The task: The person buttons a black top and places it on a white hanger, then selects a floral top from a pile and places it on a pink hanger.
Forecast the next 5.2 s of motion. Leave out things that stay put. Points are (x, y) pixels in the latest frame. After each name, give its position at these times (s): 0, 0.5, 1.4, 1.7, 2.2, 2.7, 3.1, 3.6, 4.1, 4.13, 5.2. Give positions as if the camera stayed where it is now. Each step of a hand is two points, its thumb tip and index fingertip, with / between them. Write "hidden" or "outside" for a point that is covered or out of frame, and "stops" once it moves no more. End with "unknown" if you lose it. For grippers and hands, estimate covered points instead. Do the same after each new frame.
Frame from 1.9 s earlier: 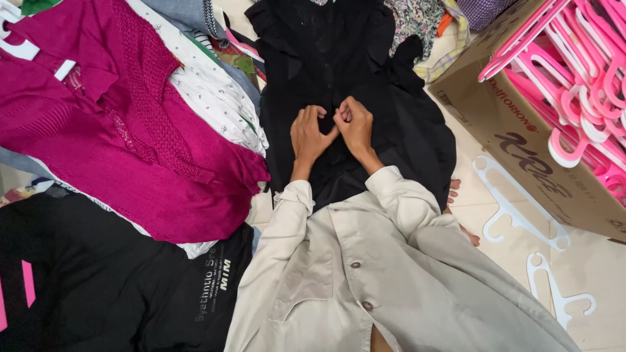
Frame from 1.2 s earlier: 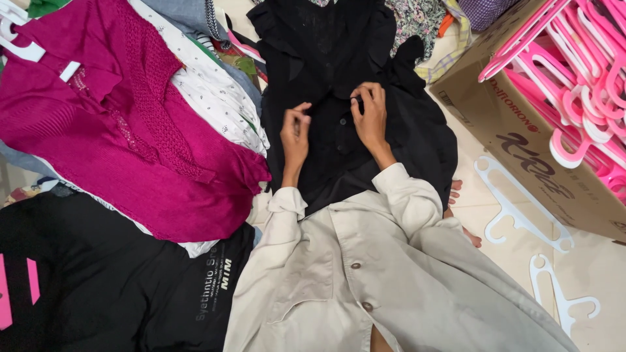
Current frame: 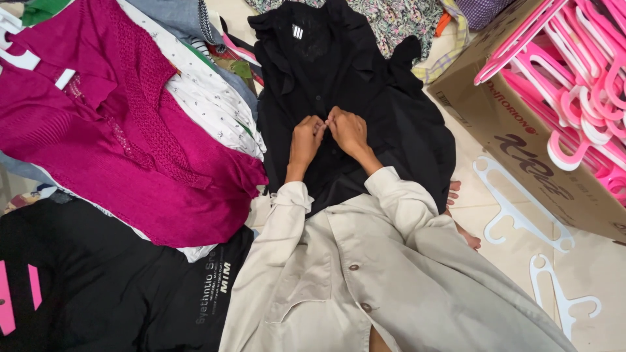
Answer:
left hand: (324, 127)/(323, 126) (318, 120)/(318, 123) (322, 125)/(324, 124) (322, 125)/(322, 124) (321, 125)/(317, 124) (316, 124)/(315, 120) (316, 130)/(317, 130) (320, 125)/(317, 121) (316, 118)/(312, 119) (316, 119)/(313, 119) (311, 119)/(313, 116)
right hand: (329, 122)/(332, 122) (329, 121)/(329, 120) (330, 122)/(331, 120) (328, 123)/(328, 122) (327, 120)/(331, 121) (338, 112)/(339, 111) (329, 121)/(329, 122) (326, 125)/(327, 124) (323, 119)/(326, 119) (323, 119)/(326, 119) (322, 116)/(330, 113)

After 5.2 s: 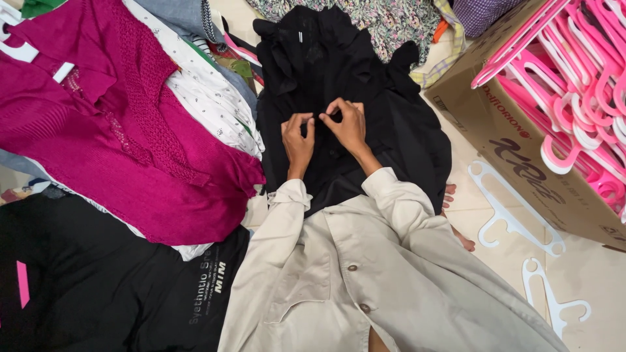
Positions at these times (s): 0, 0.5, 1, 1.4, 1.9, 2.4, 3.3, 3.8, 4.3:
black ruffled button-up top: (345, 103) (342, 114) (340, 126) (339, 125) (339, 124) (328, 127) (347, 134) (344, 139) (344, 139)
left hand: (311, 119)/(313, 116) (248, 115)/(249, 109) (247, 129)/(249, 130) (298, 95)/(286, 68) (270, 81)/(265, 52) (198, 140)/(146, 113) (320, 103)/(305, 78) (493, 151)/(506, 144) (536, 159)/(543, 158)
right hand: (322, 117)/(330, 114) (382, 85)/(379, 81) (404, 91)/(403, 80) (364, 92)/(360, 87) (379, 81)/(393, 59) (440, 56)/(494, 56) (414, 108)/(419, 90) (567, 159)/(577, 148) (570, 161)/(575, 156)

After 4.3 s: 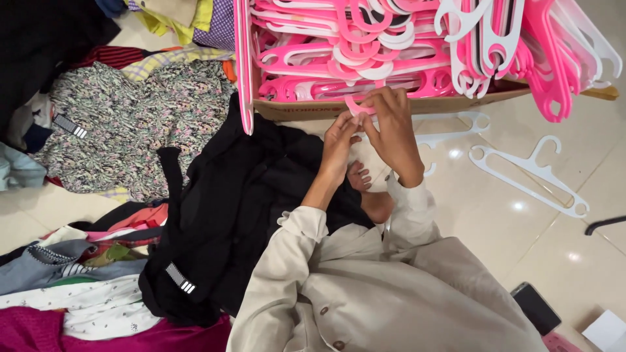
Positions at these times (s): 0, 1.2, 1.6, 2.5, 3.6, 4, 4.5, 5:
black ruffled button-up top: (245, 210) (245, 210) (245, 210) (245, 210) (241, 231) (235, 238) (237, 238) (232, 242)
white plastic hanger: (360, 98) (318, 165) (272, 220) (190, 235) (195, 228) (195, 231) (181, 241) (175, 247)
left hand: (356, 120)/(361, 112) (336, 228)/(335, 225) (280, 260)/(282, 255) (196, 273)/(203, 266) (118, 285)/(114, 292) (103, 297)/(98, 305) (119, 288)/(119, 288) (119, 297)/(121, 296)
right hand: (364, 115)/(362, 110) (332, 145)/(337, 144) (288, 199)/(289, 197) (219, 232)/(205, 230) (207, 216)/(208, 208) (205, 220)/(206, 209) (195, 230)/(192, 220) (188, 235)/(188, 227)

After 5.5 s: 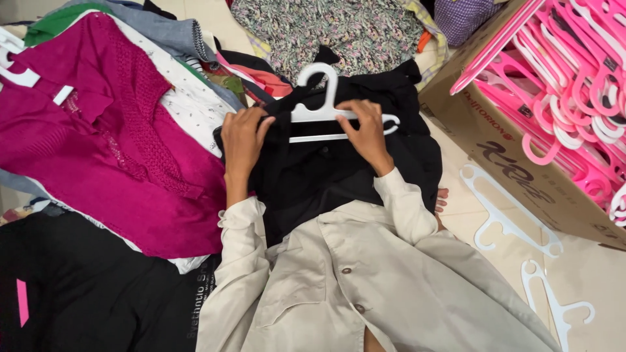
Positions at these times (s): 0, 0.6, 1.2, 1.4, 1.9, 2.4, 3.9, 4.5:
black ruffled button-up top: (331, 154) (330, 149) (331, 149) (332, 148) (329, 149) (323, 141) (319, 156) (320, 158)
white plastic hanger: (311, 117) (291, 98) (298, 106) (299, 105) (304, 97) (281, 86) (306, 95) (301, 114)
left hand: (275, 118)/(267, 119) (240, 116)/(237, 119) (249, 121)/(242, 123) (255, 120)/(247, 121) (256, 112)/(248, 112) (225, 120)/(220, 122) (223, 127)/(217, 121) (225, 99)/(224, 104)
right hand: (338, 116)/(337, 109) (370, 93)/(368, 92) (383, 78)/(386, 56) (394, 86)/(389, 54) (359, 116)/(338, 87) (382, 80)/(392, 56) (378, 86)/(379, 86) (365, 105)/(368, 100)

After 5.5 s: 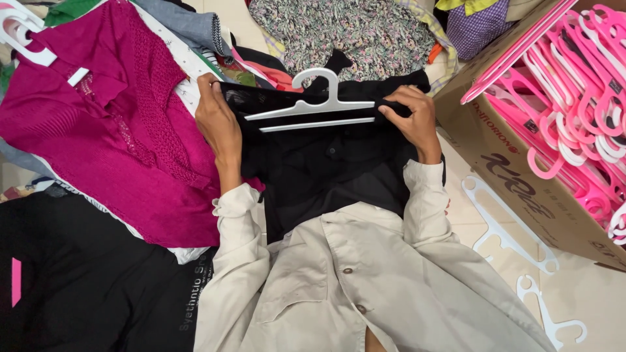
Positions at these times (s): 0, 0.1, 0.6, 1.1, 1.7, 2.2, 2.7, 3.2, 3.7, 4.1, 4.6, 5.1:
black ruffled button-up top: (331, 154) (332, 153) (332, 152) (332, 152) (331, 151) (334, 154) (330, 153) (327, 133) (320, 125) (309, 130) (329, 140) (325, 140)
white plastic hanger: (315, 111) (316, 115) (322, 106) (332, 97) (331, 95) (332, 101) (316, 97) (273, 38) (252, 37) (261, 44) (293, 86) (294, 87)
left hand: (215, 86)/(218, 81) (210, 80)/(213, 76) (230, 83)/(234, 84) (208, 100)/(208, 87) (215, 100)/(198, 81) (280, 112)/(270, 104) (259, 107)/(252, 107) (213, 90)/(203, 88) (198, 82)/(188, 83) (200, 80)/(194, 83) (254, 97)/(243, 92) (285, 164)/(267, 169)
right hand: (379, 103)/(382, 103) (380, 105)/(381, 105) (387, 101)/(390, 101) (392, 96)/(395, 95) (398, 94)/(401, 96) (390, 95)/(392, 93) (389, 94)/(381, 85) (343, 124)/(353, 107) (324, 176)/(314, 171) (369, 186)/(356, 190) (361, 212)/(349, 202) (378, 112)/(386, 108)

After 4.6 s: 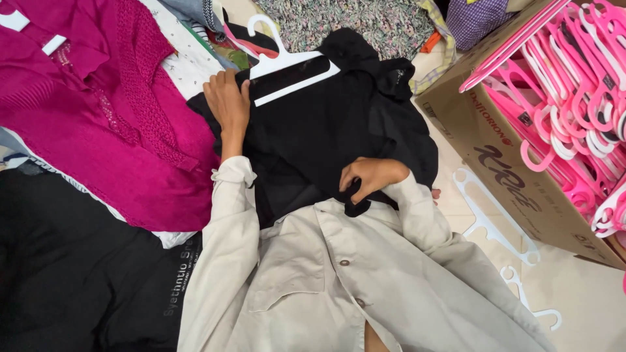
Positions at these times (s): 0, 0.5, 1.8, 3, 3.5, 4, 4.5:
left hand: (247, 81)/(236, 75) (277, 152)/(259, 156) (308, 132)/(309, 133) (320, 133)/(323, 125) (326, 132)/(324, 123) (326, 127)/(325, 117) (320, 140)/(319, 139)
right hand: (353, 203)/(341, 193) (373, 103)/(381, 100) (328, 123)/(322, 119) (329, 126)/(330, 123) (329, 125)/(327, 123) (331, 117)/(328, 118) (336, 110)/(330, 106)

